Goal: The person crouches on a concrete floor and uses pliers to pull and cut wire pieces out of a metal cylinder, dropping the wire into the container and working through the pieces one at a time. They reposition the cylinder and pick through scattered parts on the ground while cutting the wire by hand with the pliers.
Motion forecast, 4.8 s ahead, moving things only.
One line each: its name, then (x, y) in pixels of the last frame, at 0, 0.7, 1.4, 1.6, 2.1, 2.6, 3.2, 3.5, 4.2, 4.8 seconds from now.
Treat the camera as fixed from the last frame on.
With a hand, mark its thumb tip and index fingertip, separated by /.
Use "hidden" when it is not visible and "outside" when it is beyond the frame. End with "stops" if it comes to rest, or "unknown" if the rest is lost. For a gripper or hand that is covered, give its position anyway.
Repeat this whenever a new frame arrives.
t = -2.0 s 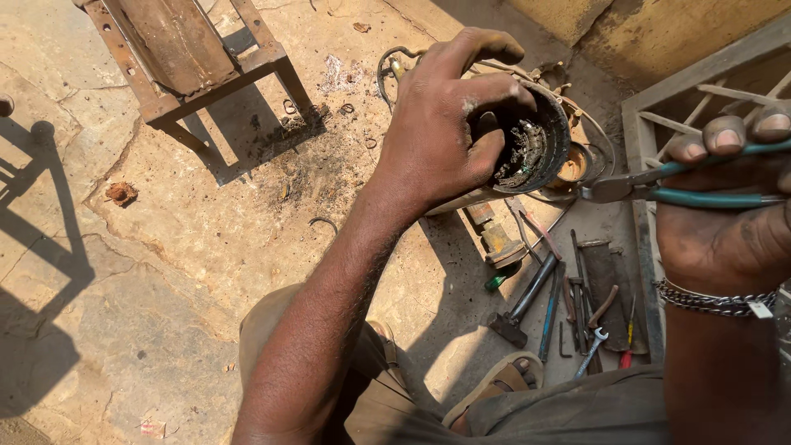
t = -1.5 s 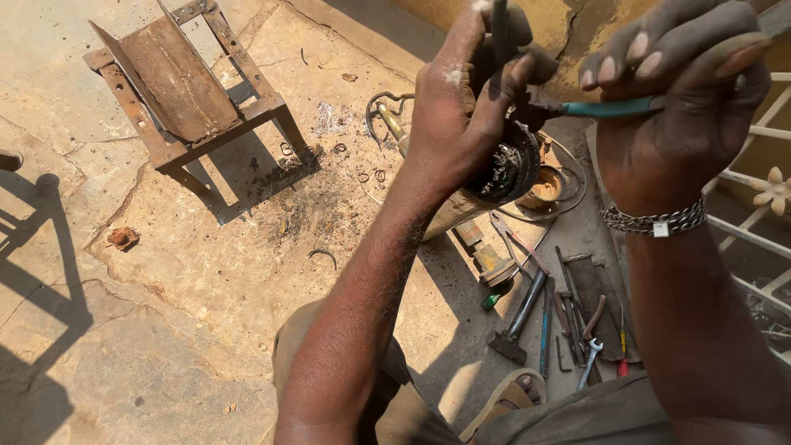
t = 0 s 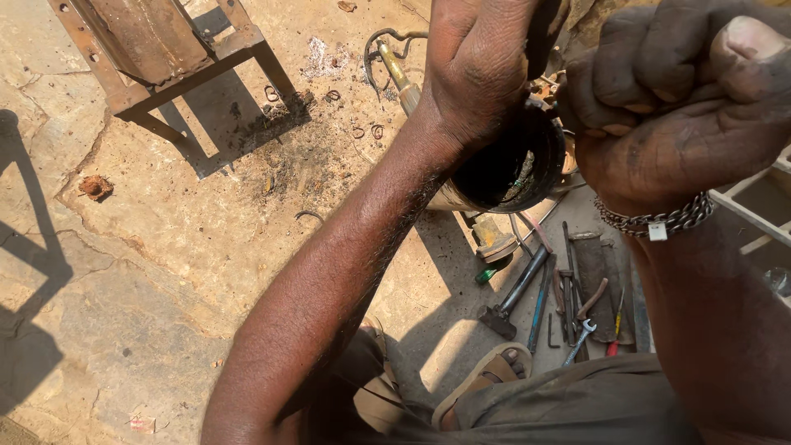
teal-handled cutting pliers: (554, 109) (550, 103) (546, 98) (558, 106) (583, 102) (611, 102) (596, 102) (628, 92) (615, 216) (608, 222)
metal cylinder with wire windings: (494, 167) (494, 167) (494, 167) (494, 167) (494, 167) (494, 167) (474, 168) (482, 159) (475, 162) (469, 165)
left hand: outside/(536, 30) (589, 4)/(581, 44) outside/(469, 10) outside/(528, 11) outside unknown
right hand: (751, 24)/(677, 101) (749, 31)/(652, 87) outside/(681, 73) outside/(706, 93) (717, 51)/outside (708, 50)/(585, 38) outside/(621, 71) outside/(699, 67) (665, 185)/(661, 196) (647, 194)/(648, 195)

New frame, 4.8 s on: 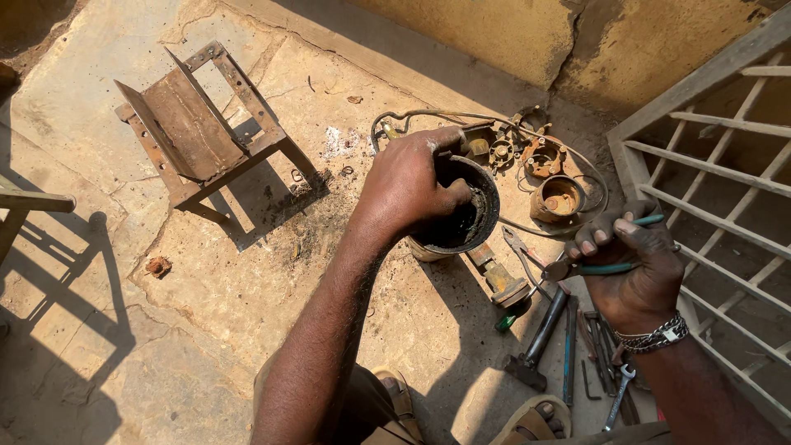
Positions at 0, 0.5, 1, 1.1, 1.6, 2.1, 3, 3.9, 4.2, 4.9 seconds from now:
teal-handled cutting pliers: (596, 257) (576, 249) (585, 251) (581, 249) (654, 230) (629, 219) (650, 210) (595, 161) (537, 164) (501, 163)
metal cylinder with wire windings: (454, 218) (453, 232) (455, 225) (449, 225) (428, 234) (432, 227) (460, 235) (451, 216) (409, 255) (409, 255)
left hand: (462, 190)/(463, 153) (468, 184)/(470, 155) (477, 175)/(475, 150) (479, 174)/(482, 139) (485, 138)/(467, 112) (464, 262)/(514, 125) (523, 263)/(477, 130) (515, 252)/(481, 117) (523, 167)/(510, 69) (525, 134)/(530, 82)
right hand: (626, 227)/(627, 227) (591, 219)/(603, 214) (596, 218)/(604, 215) (596, 213)/(603, 209) (677, 200)/(698, 203) (674, 223)/(704, 137) (685, 221)/(750, 162) (620, 182)/(683, 84) (558, 167)/(546, 99) (620, 226)/(577, 226)

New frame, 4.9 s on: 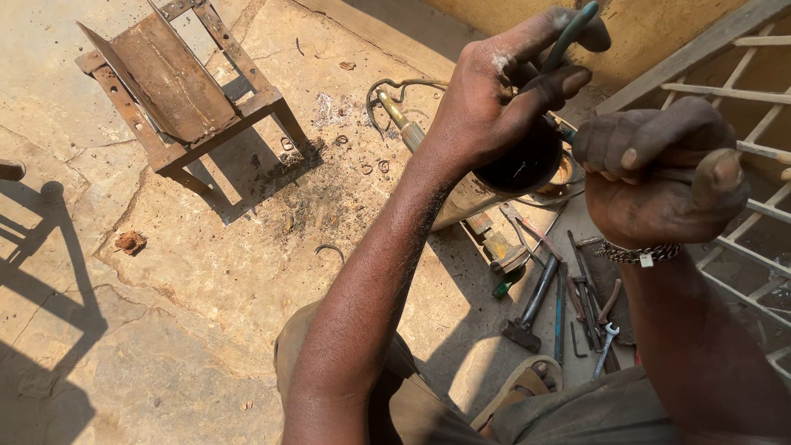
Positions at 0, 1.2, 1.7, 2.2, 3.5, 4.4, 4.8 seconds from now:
teal-handled cutting pliers: (556, 105) (611, 131) (626, 145) (600, 127) (571, 170) (544, 224) (596, 248)
metal cylinder with wire windings: (497, 176) (497, 176) (497, 176) (497, 176) (486, 169) (463, 188) (463, 183)
left hand: (574, 79)/(587, 22) (623, 131)/(592, 50) (593, 144)/(565, 80) (519, 69)/(520, 91) (477, 147)/(483, 126) (517, 142)/(531, 94) (527, 126)/(533, 82)
right hand: (695, 153)/(637, 162) (715, 103)/(634, 138) (697, 128)/(596, 139) (727, 129)/(602, 123) (569, 193)/(538, 140) (547, 241)/(511, 198) (589, 244)/(568, 227)

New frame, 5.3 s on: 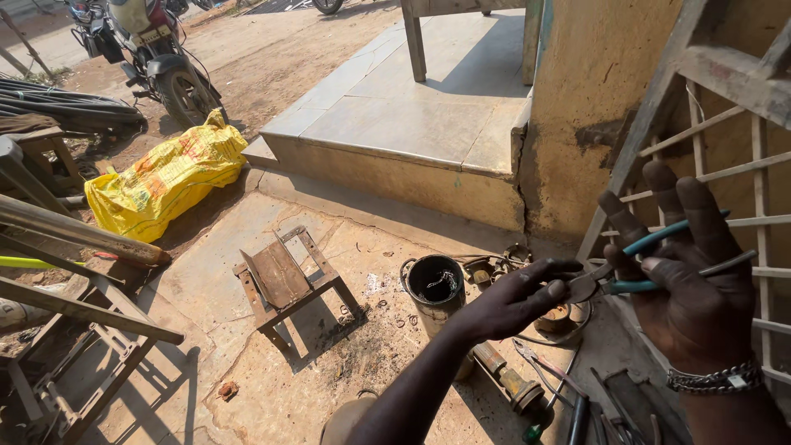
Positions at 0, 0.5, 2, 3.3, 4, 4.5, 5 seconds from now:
teal-handled cutting pliers: (630, 266) (487, 272) (525, 289) (508, 283) (494, 273) (489, 275) (519, 256)
left hand: (561, 283)/(574, 265) (456, 299)/(457, 282) (526, 294)/(517, 291) (489, 292)/(491, 291) (507, 290)/(511, 289) (490, 290)/(496, 294) (511, 313)/(502, 318)
right hand: (648, 270)/(680, 189) (497, 266)/(501, 256) (574, 256)/(555, 293) (606, 257)/(565, 277) (572, 276)/(543, 282) (560, 290)/(535, 288) (595, 272)/(568, 272)

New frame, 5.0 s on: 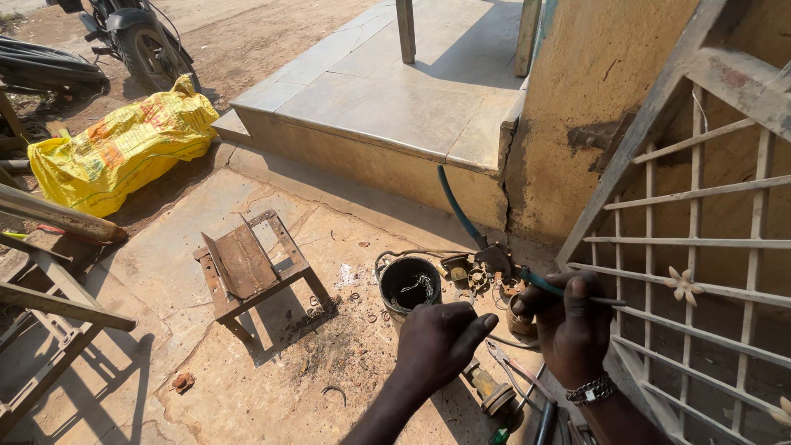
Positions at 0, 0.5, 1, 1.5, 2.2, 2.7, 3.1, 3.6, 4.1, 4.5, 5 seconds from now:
teal-handled cutting pliers: (501, 262) (472, 311) (490, 305) (524, 310) (495, 316) (498, 327) (488, 322) (488, 328) (502, 318) (521, 268) (416, 245)
metal cylinder with wire windings: (412, 297) (412, 297) (412, 297) (412, 297) (421, 295) (423, 302) (421, 305) (426, 314) (423, 300) (429, 298) (433, 297)
left hand: (489, 324)/(478, 328) (422, 256)/(420, 239) (480, 299)/(480, 275) (401, 257)/(389, 235) (384, 254)/(421, 262) (387, 274)/(392, 267) (399, 282)/(391, 267) (450, 334)/(407, 257) (432, 309)/(422, 295) (430, 310)/(426, 301) (442, 308)/(427, 294)
right hand: (579, 286)/(551, 282) (518, 296)/(504, 314) (489, 323)/(479, 310) (513, 325)/(500, 323) (475, 331)/(469, 292) (485, 333)/(474, 300) (477, 331)/(462, 302) (488, 352)/(464, 314) (508, 301)/(490, 286) (549, 270)/(539, 244) (434, 264)/(421, 261)

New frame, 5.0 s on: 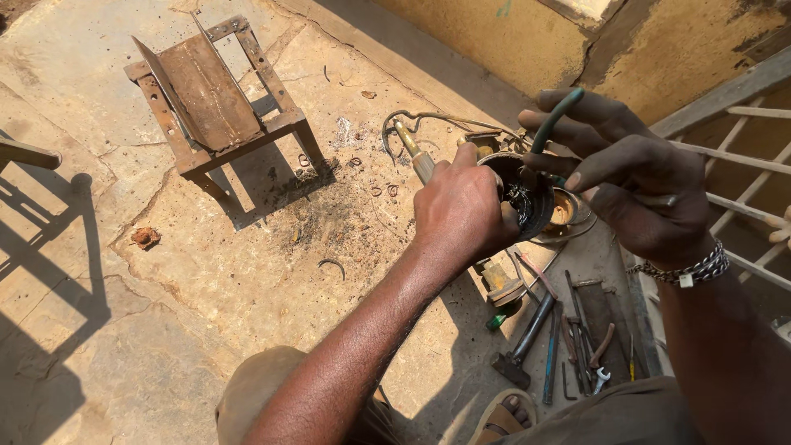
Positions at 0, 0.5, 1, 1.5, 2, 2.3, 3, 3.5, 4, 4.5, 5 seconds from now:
teal-handled cutting pliers: (569, 151) (541, 150) (543, 173) (542, 169) (545, 165) (574, 163) (533, 170) (603, 170) (551, 196) (550, 188) (558, 192)
metal cylinder with wire windings: (507, 204) (490, 221) (500, 216) (500, 216) (500, 216) (500, 216) (500, 216) (501, 210) (488, 225) (490, 216) (489, 216)
left hand: (517, 221)/(495, 197) (515, 168)/(504, 144) (500, 63)/(500, 128) (489, 63)/(516, 106) (523, 73)/(589, 63) (585, 103)/(551, 38) (523, 75)/(527, 66) (501, 175)/(498, 169) (513, 201)/(490, 180) (479, 201)/(472, 187) (487, 207)/(477, 185)
right hand: (589, 187)/(579, 182) (582, 167)/(573, 163) (678, 126)/(620, 171) (658, 95)/(611, 159) (648, 93)/(606, 159) (615, 112)/(539, 75) (580, 142)/(556, 144) (599, 167)/(577, 144) (520, 185)/(511, 161) (524, 187)/(515, 163) (529, 187)/(519, 165)

